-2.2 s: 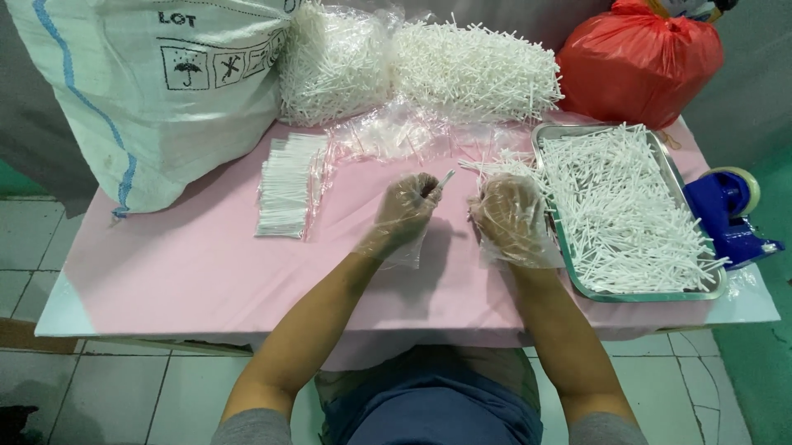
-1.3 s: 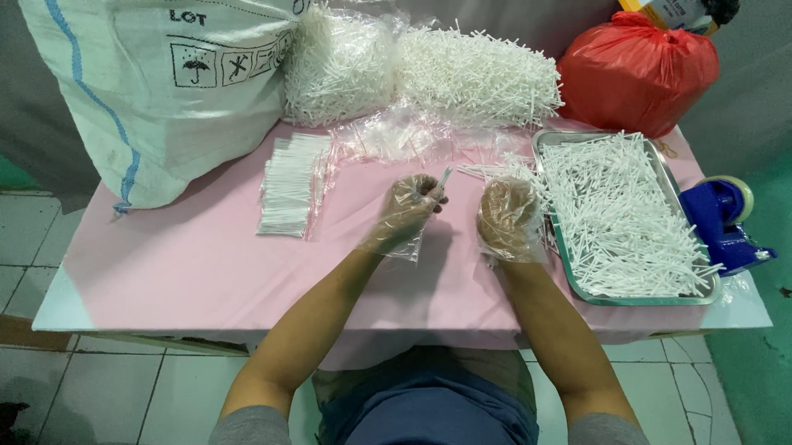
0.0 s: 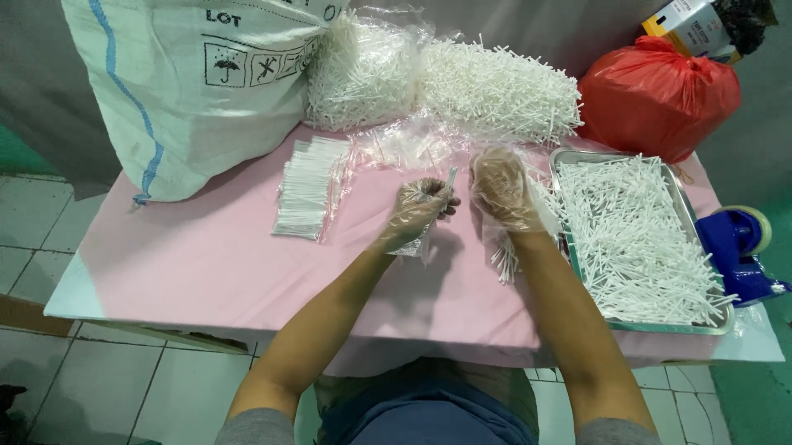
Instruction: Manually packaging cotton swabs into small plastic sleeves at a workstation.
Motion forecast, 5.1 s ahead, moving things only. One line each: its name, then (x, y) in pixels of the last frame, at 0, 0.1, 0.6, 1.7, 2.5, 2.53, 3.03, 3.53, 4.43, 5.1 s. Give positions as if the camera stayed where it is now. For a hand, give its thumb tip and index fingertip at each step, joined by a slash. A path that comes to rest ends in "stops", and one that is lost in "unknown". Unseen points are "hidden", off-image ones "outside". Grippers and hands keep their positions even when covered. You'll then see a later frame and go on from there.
small bunch of white cotton swabs: (449, 185) (452, 184) (439, 172) (444, 172) (444, 171) (444, 171) (442, 173) (425, 182) (418, 208) hidden
left hand: (448, 191)/(458, 203) (447, 197)/(450, 199) (448, 181)/(444, 184) (447, 173)/(441, 172) (452, 175)/(448, 173) (452, 174)/(449, 173) (449, 181)/(447, 188) (423, 181)/(423, 188) (383, 187)/(405, 184) (429, 184)/(424, 184)
right hand: (491, 157)/(492, 159) (476, 168)/(485, 169) (461, 179)/(457, 174) (448, 182)/(450, 180) (448, 180)/(448, 180) (447, 180)/(446, 180) (442, 183)/(440, 183) (432, 194)/(430, 196) (430, 212)/(429, 214) (482, 180)/(485, 172)

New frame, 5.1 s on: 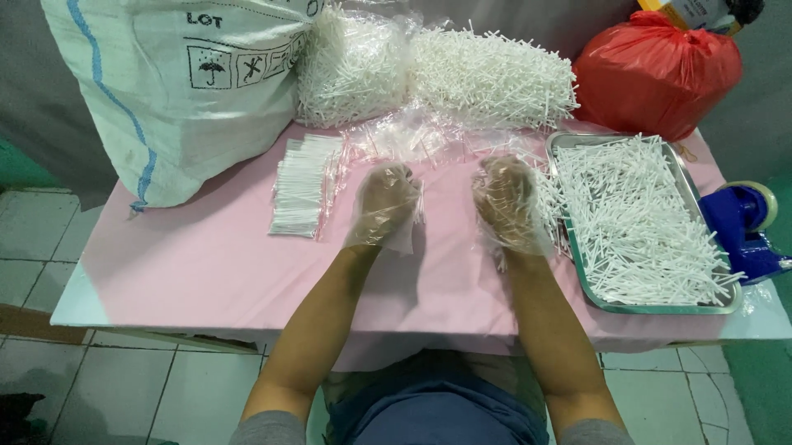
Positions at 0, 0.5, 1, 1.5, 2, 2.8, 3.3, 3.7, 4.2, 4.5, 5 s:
small bunch of white cotton swabs: hidden hidden hidden hidden (464, 188) (442, 178) (441, 173) (441, 175) (442, 179) stops
left hand: (421, 180)/(417, 180) (430, 185)/(426, 191) (431, 191)/(427, 190) (454, 186)/(455, 180) (452, 188)/(454, 187) (448, 186)/(450, 184) (444, 175)/(443, 174) (446, 175)/(446, 179) stops
right hand: (475, 172)/(478, 164) (554, 188)/(544, 156) (517, 166)/(518, 167) (494, 157)/(499, 156) (470, 167)/(470, 166) (477, 166)/(477, 164) (449, 177)/(450, 181) (485, 168)/(485, 156) (508, 180)/(511, 175) (493, 168)/(497, 162) (494, 162)/(497, 156)

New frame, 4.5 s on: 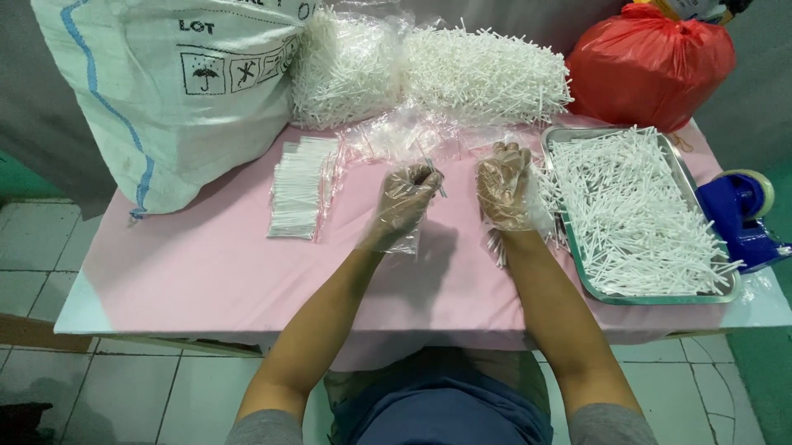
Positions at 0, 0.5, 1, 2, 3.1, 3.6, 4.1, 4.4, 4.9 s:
small bunch of white cotton swabs: (436, 178) (438, 181) (422, 168) (421, 171) (436, 186) (433, 182) stops
left hand: (441, 177)/(440, 183) (440, 177)/(441, 183) (425, 165)/(426, 169) (429, 173)/(427, 180) (441, 186)/(445, 193) (434, 183)/(443, 189) (443, 180)/(446, 185) (432, 171)/(438, 176) (435, 178)/(437, 179)
right hand: (486, 167)/(490, 161) (486, 161)/(489, 155) (484, 164)/(485, 159) (479, 168)/(476, 165) (489, 180)/(486, 167) (489, 183)/(492, 175) (478, 166)/(476, 168) (458, 181)/(458, 178) (455, 172)/(456, 176)

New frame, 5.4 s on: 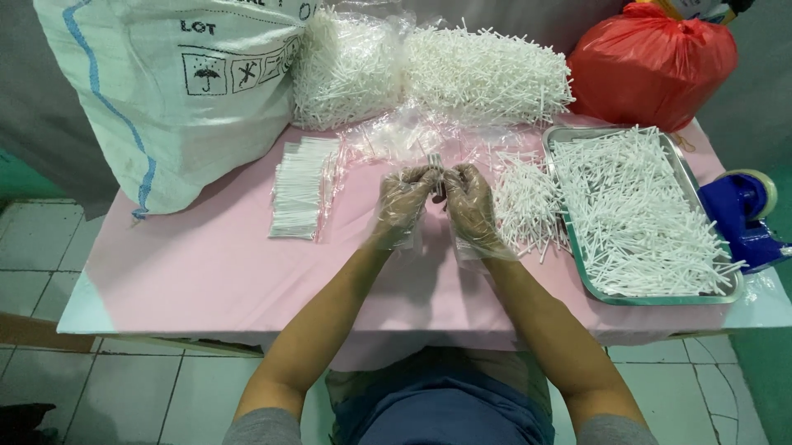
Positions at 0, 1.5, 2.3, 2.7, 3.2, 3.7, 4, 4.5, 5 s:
small bunch of white cotton swabs: (437, 173) (425, 167) (432, 167) (429, 167) (431, 166) (432, 170) (428, 171) (434, 168) (410, 201)
left hand: (439, 169)/(440, 169) (430, 167)/(438, 170) (435, 172)/(442, 175) (434, 167)/(440, 170) (436, 169)/(443, 174) (434, 166)/(438, 170) (436, 167)/(438, 169) (442, 164)/(438, 163) (380, 161)/(386, 169)
right hand: (443, 171)/(442, 175) (473, 177)/(477, 170) (472, 174)/(472, 173) (484, 173)/(482, 174) (482, 154)/(480, 157) (455, 166)/(459, 166) (441, 176)/(441, 179) (425, 174)/(425, 176) (434, 204)/(432, 208)

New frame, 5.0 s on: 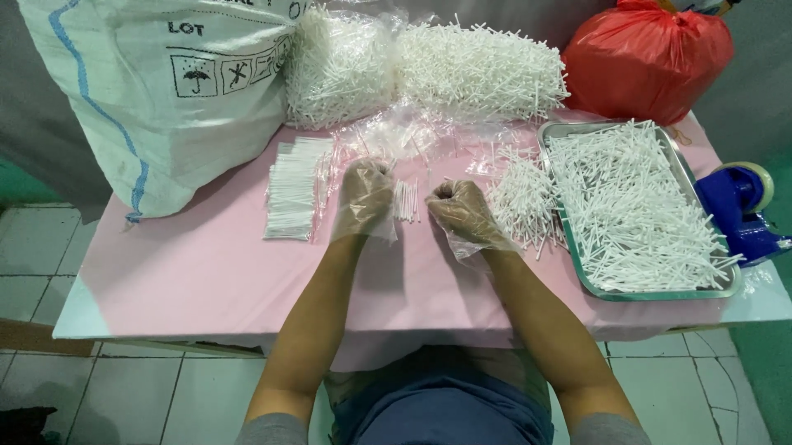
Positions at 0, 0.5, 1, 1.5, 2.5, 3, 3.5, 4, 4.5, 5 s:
small clear plastic sleeve: hidden hidden hidden hidden (385, 128) (389, 136) (406, 149) (410, 141) (434, 150) (439, 144)
left hand: (373, 161)/(379, 169) (361, 177)/(380, 176) (374, 179)/(371, 167) (349, 193)/(356, 175) (366, 179)/(379, 159) (409, 154)/(378, 125) (430, 163)/(402, 115) (411, 154)/(383, 110) (446, 175)/(430, 143) (455, 186)/(413, 123)
right hand: (428, 203)/(427, 208) (428, 208)/(427, 218) (437, 192)/(436, 198) (434, 191)/(436, 189) (381, 132)/(384, 125) (395, 130)/(392, 119) (419, 162)/(413, 152) (429, 152)/(428, 120) (443, 136)/(435, 136) (445, 143)/(448, 134)

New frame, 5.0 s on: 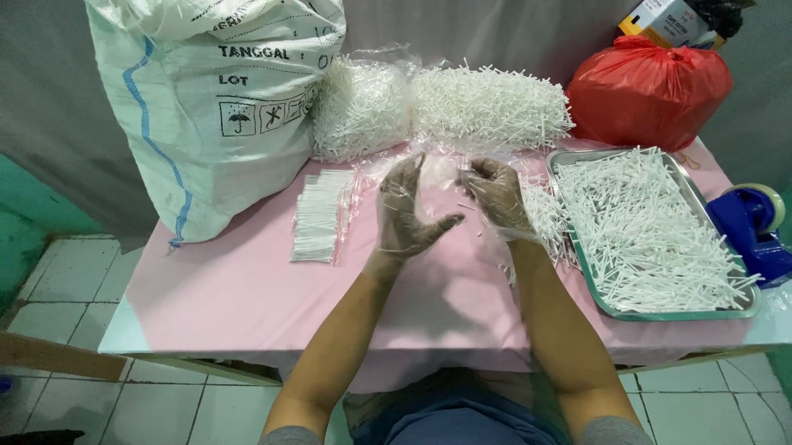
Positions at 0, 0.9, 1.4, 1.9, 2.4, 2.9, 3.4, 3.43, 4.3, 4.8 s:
small bunch of white cotton swabs: (427, 229) (427, 229) (427, 229) (427, 229) (422, 224) (425, 219) (424, 220) (424, 220) (428, 201) (420, 204)
small clear plastic sleeve: (448, 176) (424, 187) (420, 196) (399, 200) (389, 204) stops
left hand: (464, 214)/(423, 158) (406, 178)/(434, 167) (406, 179)/(409, 169) (383, 196)/(389, 188) (362, 191)/(377, 187) (368, 194)/(359, 174) (351, 171)/(371, 168) (354, 171)/(374, 167) (359, 173)/(380, 168) (353, 178)/(369, 168)
right hand: (453, 174)/(457, 167) (447, 185)/(448, 174) (409, 205)/(421, 201) (427, 205)/(435, 200) (421, 233)/(434, 234) (430, 231)/(434, 233) (453, 224)/(441, 219) (452, 223)/(443, 217) (434, 210)/(429, 205) (430, 210)/(423, 199)

